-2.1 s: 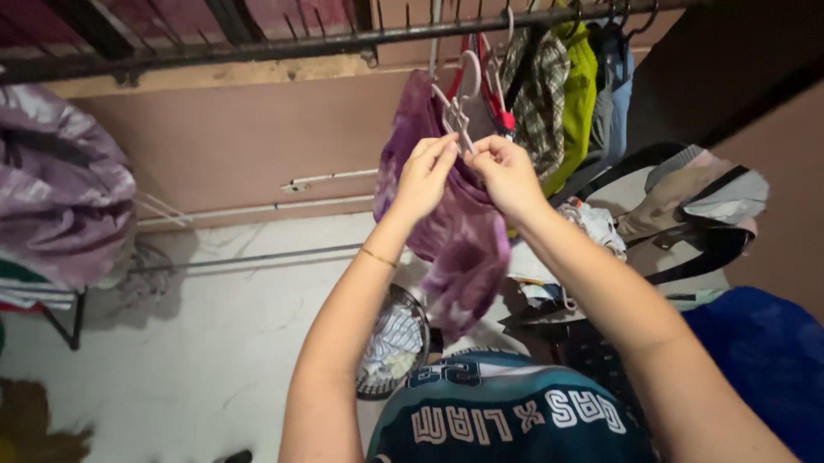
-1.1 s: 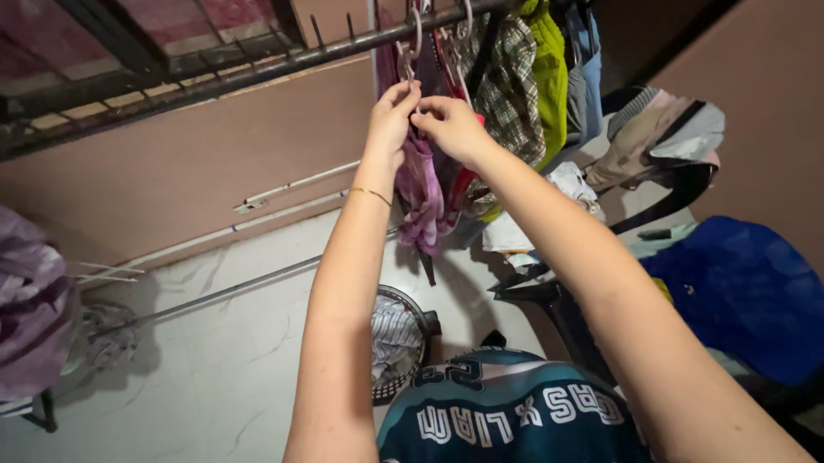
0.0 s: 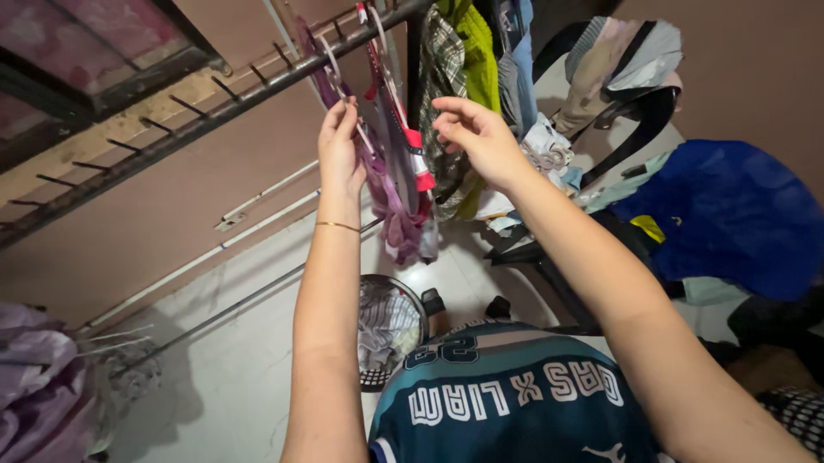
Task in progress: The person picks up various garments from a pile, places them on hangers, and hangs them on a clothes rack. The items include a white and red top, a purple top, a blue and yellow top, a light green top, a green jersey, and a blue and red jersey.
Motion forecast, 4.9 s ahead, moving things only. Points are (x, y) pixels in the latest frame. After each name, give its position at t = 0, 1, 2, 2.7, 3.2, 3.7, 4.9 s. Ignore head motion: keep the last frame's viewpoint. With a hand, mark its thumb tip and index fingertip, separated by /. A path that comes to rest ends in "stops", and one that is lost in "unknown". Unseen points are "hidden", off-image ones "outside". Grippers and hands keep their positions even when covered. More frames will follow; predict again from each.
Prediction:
purple tie-dye top on hanger: (384, 193) (345, 198) stops
blue and yellow top: (727, 219) (727, 219) (727, 219) (724, 218) outside outside (700, 131)
left hand: (351, 107)/(353, 98) (487, 135)/(484, 125) (622, 226)/(619, 213) (622, 232)/(614, 227) (695, 269)/(697, 234) (684, 197)/(692, 192) (725, 145)/(728, 89)
right hand: (444, 126)/(435, 105) (668, 148)/(663, 135) (724, 290)/(717, 298) (745, 282)/(734, 300) outside outside (739, 141)/(733, 133)

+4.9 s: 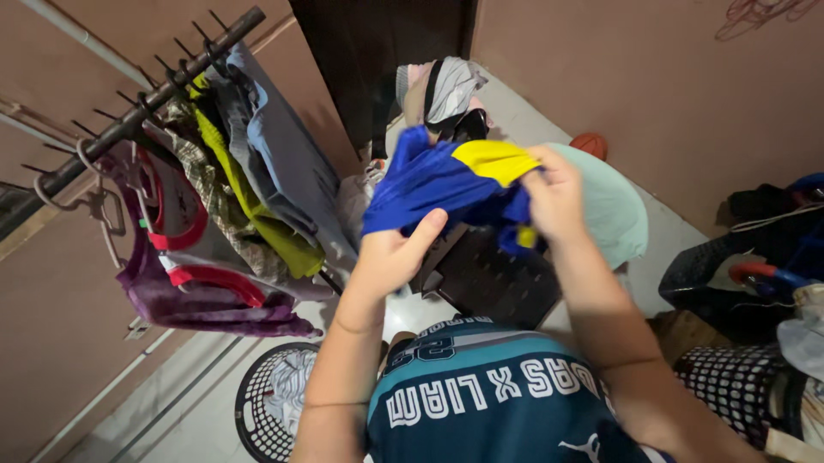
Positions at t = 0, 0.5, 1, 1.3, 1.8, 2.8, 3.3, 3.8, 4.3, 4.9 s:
blue and yellow top: (451, 186) (542, 232) (518, 252) (476, 257) (377, 294) (343, 226) (343, 208) (340, 238) (368, 262) (352, 260)
pale pink plastic hanger: (401, 210) (401, 210) (401, 210) (401, 210) (401, 210) (406, 202) (409, 202) (469, 194) (415, 216) (393, 186)
left hand: (446, 210)/(434, 159) (471, 188)/(496, 195) (482, 242)/(497, 224) (441, 302)/(470, 267) (340, 336)/(348, 295) (345, 302)/(338, 285) (360, 281)/(357, 265) (341, 261)/(336, 241) (360, 248)/(351, 231) (337, 234)/(324, 222)
right hand: (518, 169)/(512, 163) (562, 186)/(539, 170) (560, 222)/(551, 210) (527, 246)/(507, 234) (465, 257)/(439, 233) (415, 211)/(421, 205) (423, 209)/(420, 201) (495, 190)/(496, 187) (447, 211)/(446, 203) (421, 234)/(412, 224)

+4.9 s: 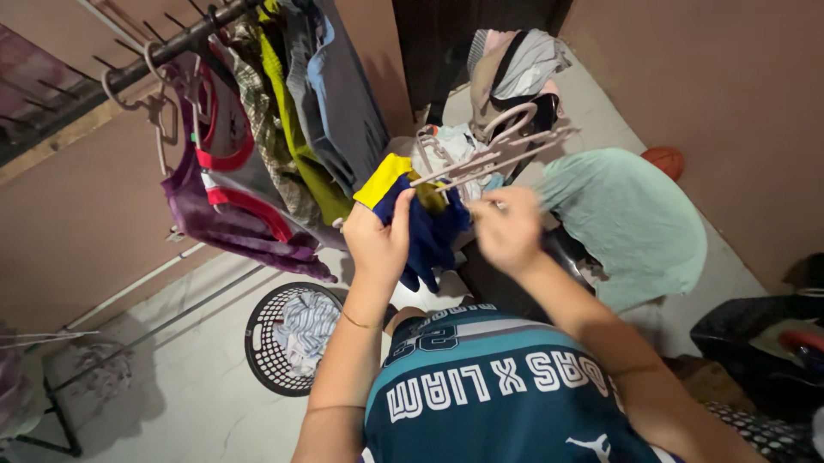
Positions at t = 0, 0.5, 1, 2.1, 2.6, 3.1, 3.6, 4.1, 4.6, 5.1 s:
blue and yellow top: (418, 219) (399, 237) (427, 230) (455, 230) (464, 227) (453, 229) (471, 227) (489, 243) (454, 248) (455, 215)
pale pink plastic hanger: (479, 157) (451, 181) (443, 178) (477, 180) (493, 171) (477, 168) (503, 163) (508, 188) (467, 194) (471, 160)
left hand: (409, 191)/(400, 176) (374, 219)/(365, 207) (357, 227)/(350, 217) (405, 257)/(406, 214) (413, 237)/(376, 252) (349, 216)/(344, 207) (326, 213)/(333, 214) (342, 225)/(363, 243) (327, 221)/(305, 193) (319, 226)/(289, 205)
right hand: (480, 212)/(475, 200) (480, 168)/(482, 167) (555, 154)/(545, 138) (558, 170)/(560, 163) (573, 161)/(576, 155) (589, 158)/(596, 141) (634, 149)/(646, 138) (638, 157)/(654, 148) (591, 165)/(603, 157) (591, 157)/(603, 147)

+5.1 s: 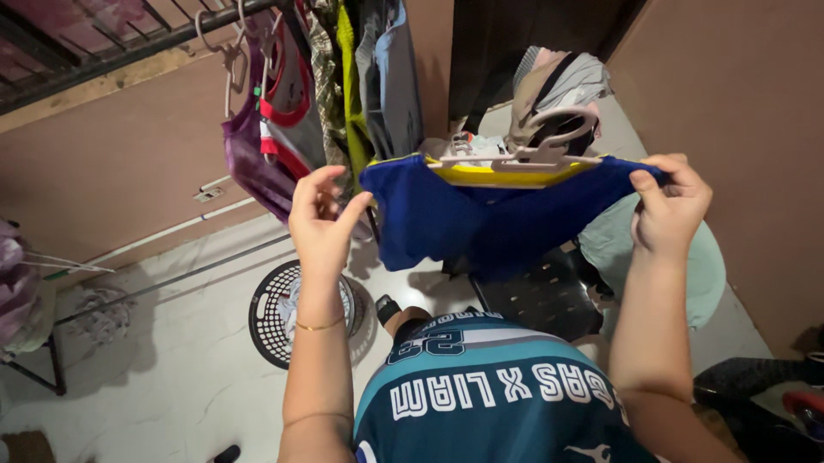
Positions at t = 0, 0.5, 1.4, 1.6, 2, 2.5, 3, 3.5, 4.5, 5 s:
blue and yellow top: (489, 212) (477, 222) (242, 234) (167, 205) (99, 165) (195, 174) (200, 157) (202, 179) (334, 144) (328, 154)
pale pink plastic hanger: (515, 161) (476, 178) (185, 110) (58, 67) outside (113, 83) (129, 107) (209, 123) (299, 58) (300, 68)
left hand: (369, 195)/(346, 170) (386, 200)/(381, 188) (26, 172)/(2, 178) outside outside (165, 85)/(162, 72) (179, 114)/(166, 101) (259, 133)/(247, 121) (317, 76)/(314, 62) (314, 78)/(314, 69)
right hand: (630, 174)/(642, 166) (592, 175)/(604, 162) (372, 92)/(372, 78) (258, 28)/(261, 15) (106, 14)/(119, 5) (209, 119)/(216, 113) (288, 129)/(289, 112) (339, 133)/(334, 123) (363, 131)/(352, 117) (358, 134)/(345, 117)

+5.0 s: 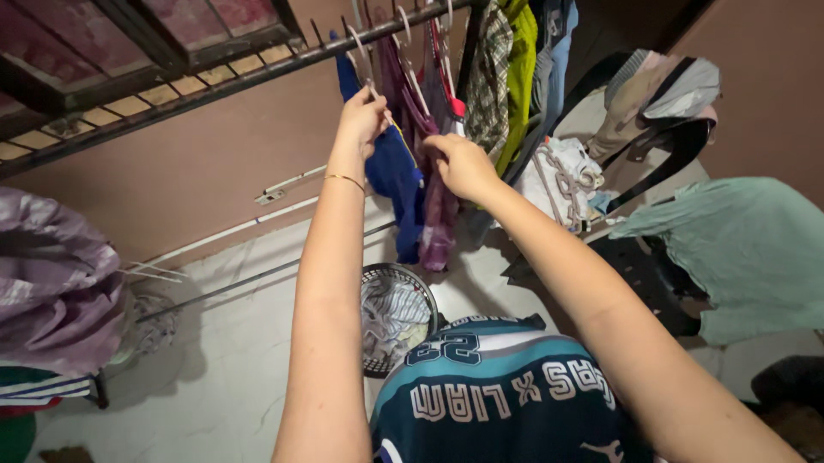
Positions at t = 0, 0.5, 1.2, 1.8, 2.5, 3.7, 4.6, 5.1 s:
pale pink plastic hanger: (371, 87) (370, 106) stops
light green top: (740, 251) (740, 251) (740, 251) (740, 251) (773, 272) outside outside outside
left hand: (384, 98)/(383, 88) (414, 135)/(394, 109) (608, 174)/(612, 167) (655, 220)/(651, 218) (685, 214)/(678, 216) (820, 228)/(821, 193) (638, 226)/(635, 227) (719, 200)/(743, 186)
right hand: (439, 160)/(427, 142) (481, 157)/(479, 127) (711, 209)/(709, 207) (702, 250)/(702, 245) (726, 291)/(726, 288) outside unknown

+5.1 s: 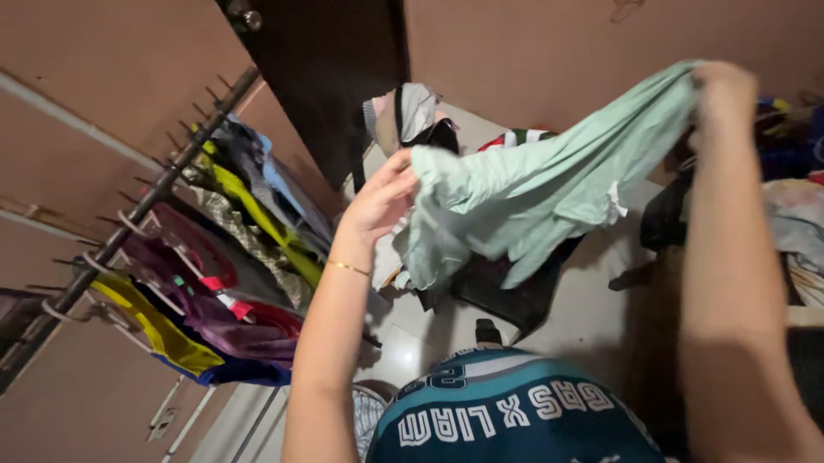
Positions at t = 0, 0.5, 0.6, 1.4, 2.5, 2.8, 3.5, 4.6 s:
light green top: (541, 186) (506, 177) (495, 177) (555, 218) (567, 126) (634, 135) (549, 187) (565, 146)
left hand: (412, 179)/(423, 157) (485, 148)/(491, 103) (462, 148)/(456, 103) (525, 167)/(556, 175) (502, 148)/(484, 121) (488, 157)/(471, 155) (446, 62)/(447, 63) outside/(381, 2)
right hand: (699, 69)/(691, 73) (558, 168)/(556, 148) (581, 119)/(575, 119) (555, 90)/(549, 76) (669, 41)/(656, 39) (746, 6)/outside (678, 135)/(669, 118) (738, 27)/(715, 25)

